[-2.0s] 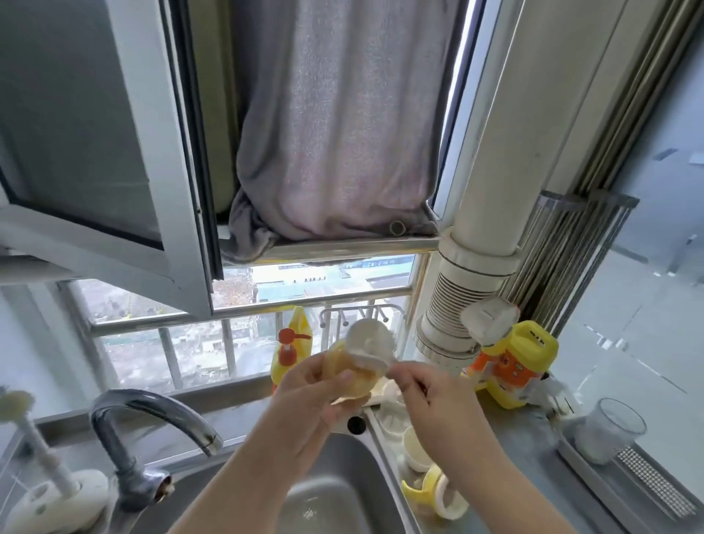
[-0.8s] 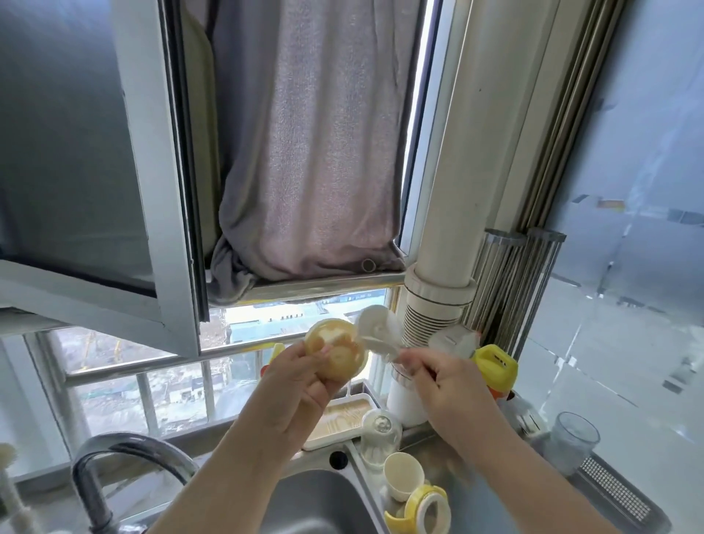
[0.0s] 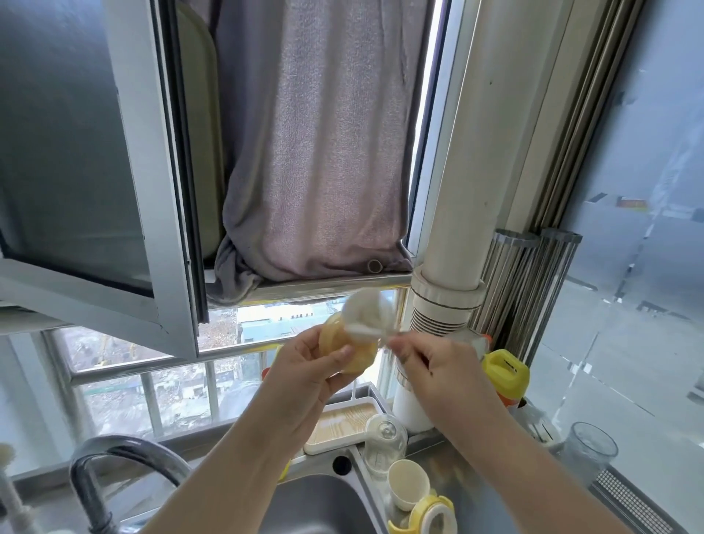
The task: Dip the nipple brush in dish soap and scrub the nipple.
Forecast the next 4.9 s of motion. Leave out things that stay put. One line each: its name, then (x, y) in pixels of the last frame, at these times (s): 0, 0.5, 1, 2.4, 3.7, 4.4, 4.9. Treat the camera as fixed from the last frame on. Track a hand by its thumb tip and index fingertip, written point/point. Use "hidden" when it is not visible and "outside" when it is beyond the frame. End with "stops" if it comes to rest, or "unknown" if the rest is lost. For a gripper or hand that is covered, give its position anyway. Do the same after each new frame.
yellow silicone bottle nipple: (345, 346) (334, 325) (355, 442) hidden hidden hidden hidden
long-handled white brush: (370, 317) (360, 349) (423, 442) hidden hidden hidden hidden
thin white straw brush: outside outside outside outside outside (311, 422) (303, 394)
left hand: (356, 355)/(361, 331) (330, 322)/(345, 322) (350, 437)/(358, 434) outside outside (262, 389)/(266, 378) (266, 364)/(270, 365)
right hand: (390, 338)/(379, 342) (383, 366)/(378, 383) (428, 477)/(413, 493) outside outside (315, 428)/(303, 426) (310, 401)/(299, 397)

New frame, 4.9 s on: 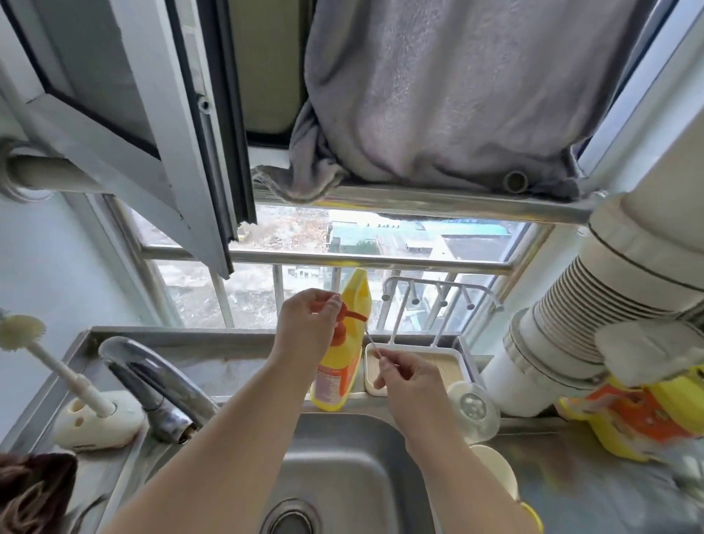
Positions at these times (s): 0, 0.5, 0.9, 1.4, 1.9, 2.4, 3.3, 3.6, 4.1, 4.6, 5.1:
yellow silicone bottle nipple: hidden hidden hidden hidden outside outside outside (451, 530) (407, 460) (342, 425) (341, 416)
thin white straw brush: (376, 350) (375, 355) (379, 351) (416, 398) outside outside outside outside (451, 496) (405, 464) (378, 457)
left hand: (335, 293)/(340, 296) (339, 294)/(342, 297) (338, 296)/(343, 299) (357, 355)/(353, 342) outside outside outside outside (413, 505)/(439, 489) (363, 440)/(385, 436) (358, 414)/(385, 421)
right hand: (384, 357)/(371, 348) (382, 362)/(370, 352) (388, 359)/(374, 348) (429, 421)/(421, 424) outside outside outside outside (463, 484)/(455, 496) (425, 451)/(416, 448) (409, 443)/(403, 445)

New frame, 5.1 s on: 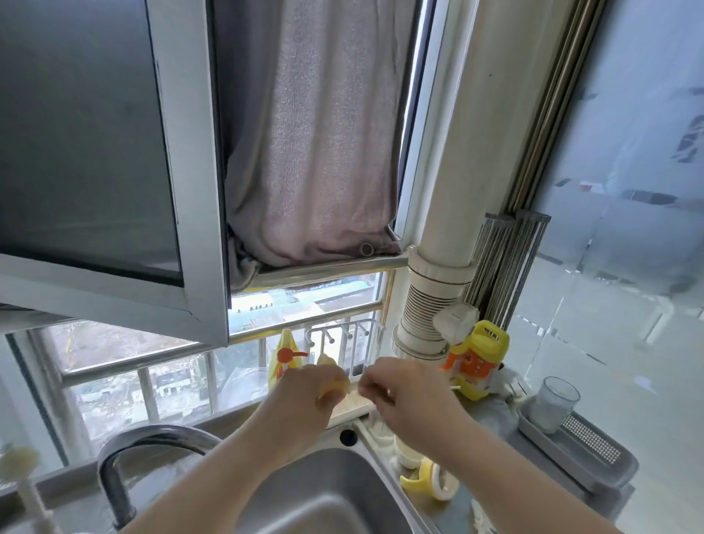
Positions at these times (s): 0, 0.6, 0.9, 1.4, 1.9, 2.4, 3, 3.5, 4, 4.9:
yellow silicone bottle nipple: (332, 381) (326, 371) (328, 366) (326, 360) (332, 354) (330, 358) (320, 364) (331, 359) (337, 352) (325, 331)
thin white straw brush: (356, 386) (352, 381) (363, 362) (354, 363) (355, 354) (349, 360) (370, 346) (362, 345) (376, 337) (357, 322)
left hand: (338, 381)/(351, 379) (333, 374)/(348, 381) (335, 366)/(348, 358) (331, 361)/(348, 363) (337, 358)/(339, 340) (333, 353)/(350, 342) (325, 386)/(324, 355) (352, 358)/(348, 362) (355, 355)/(351, 361) (346, 334)/(345, 335)
right hand: (367, 372)/(364, 379) (373, 375)/(368, 382) (368, 360)/(367, 368) (363, 352)/(362, 360) (358, 351)/(356, 356) (360, 350)/(358, 359) (387, 352)/(384, 360) (363, 336)/(363, 341) (350, 339)/(357, 347) (359, 317)/(371, 326)

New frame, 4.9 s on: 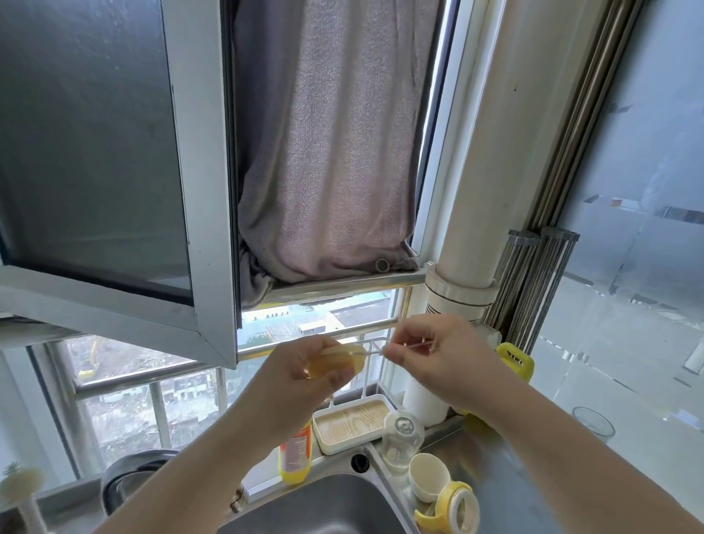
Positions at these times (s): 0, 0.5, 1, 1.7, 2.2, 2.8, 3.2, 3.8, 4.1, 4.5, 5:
yellow silicone bottle nipple: (336, 361) (332, 360) (327, 354) (331, 343) (334, 348) (337, 346) (343, 368) (336, 354) (344, 359) (327, 335) (343, 337)
thin white straw brush: (370, 352) (363, 346) (383, 339) (357, 335) (362, 337) (368, 336) (343, 349) (368, 342) (363, 345) (384, 324) (357, 324)
left hand: (357, 365)/(357, 365) (365, 382)/(343, 372) (359, 364)/(332, 369) (353, 350)/(344, 351) (345, 349)/(363, 346) (369, 362)/(355, 355) (369, 384)/(370, 350) (361, 359)/(356, 360) (367, 362)/(355, 369) (353, 346)/(351, 343) (368, 347)/(361, 345)
right hand: (372, 347)/(384, 357) (361, 342)/(369, 353) (352, 340)/(361, 350) (361, 330)/(370, 345) (363, 331)/(365, 352) (374, 333)/(379, 347) (349, 344)/(355, 354) (376, 341)/(384, 352) (370, 340)/(382, 351) (395, 323)/(400, 336) (365, 322)/(376, 333)

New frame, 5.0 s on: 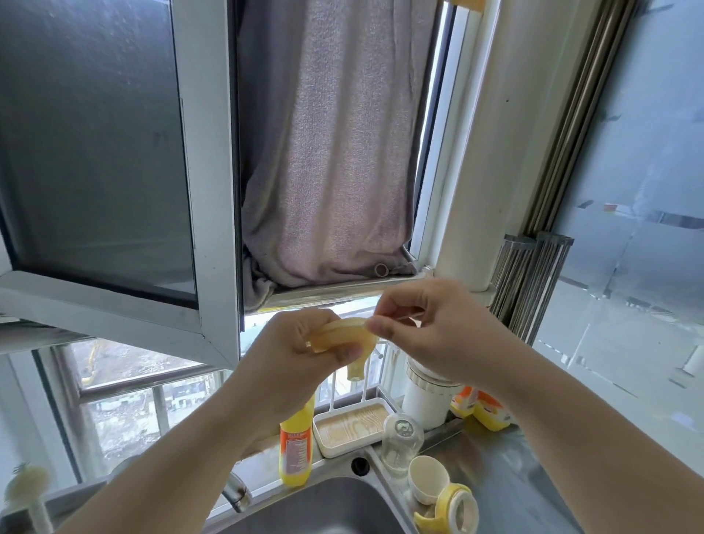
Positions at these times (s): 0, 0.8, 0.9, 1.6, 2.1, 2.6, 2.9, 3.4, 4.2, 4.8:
yellow silicone bottle nipple: (343, 337) (336, 330) (337, 334) (336, 339) (341, 334) (341, 341) (350, 349) (359, 349) (387, 375) outside
thin white straw brush: (356, 325) (362, 319) (356, 323) (361, 333) (363, 326) (362, 327) (361, 335) (384, 337) (416, 391) outside
left hand: (367, 346)/(361, 345) (360, 334)/(349, 335) (366, 339)/(349, 340) (371, 354)/(354, 339) (371, 358)/(367, 340) (365, 365)/(365, 345) (384, 360)/(381, 353) (372, 367)/(371, 359) (401, 375)/(406, 366) outside
right hand: (365, 323)/(375, 333) (366, 316)/(375, 328) (359, 322)/(368, 334) (362, 332)/(372, 342) (364, 329)/(374, 340) (369, 329)/(379, 342) (365, 336)/(378, 348) (387, 339)/(400, 350) (421, 393)/(432, 408) outside

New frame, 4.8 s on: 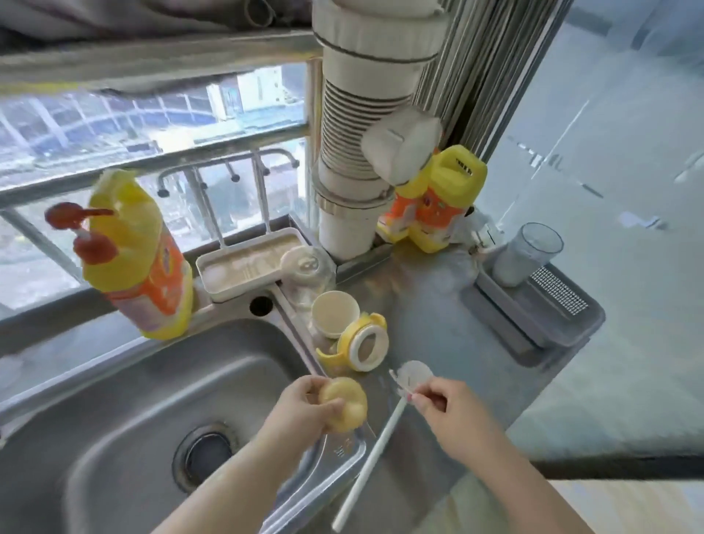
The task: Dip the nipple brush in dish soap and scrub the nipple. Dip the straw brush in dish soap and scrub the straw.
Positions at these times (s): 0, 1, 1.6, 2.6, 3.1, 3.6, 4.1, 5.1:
yellow silicone bottle nipple: (343, 404) (369, 404) (369, 404) (369, 404) hidden hidden hidden hidden
thin white straw brush: (399, 383) (379, 291) (369, 296) (338, 253) outside hidden hidden hidden
short yellowish straw: hidden hidden (337, 332) (304, 273) outside hidden hidden hidden
left hand: (344, 405)/(338, 390) (338, 344)/(333, 335) (349, 331)/(348, 319) (300, 279)/(321, 279) outside unknown
right hand: (410, 394)/(409, 404) (380, 306)/(379, 303) (365, 318)/(366, 310) (310, 269)/(310, 266) outside unknown

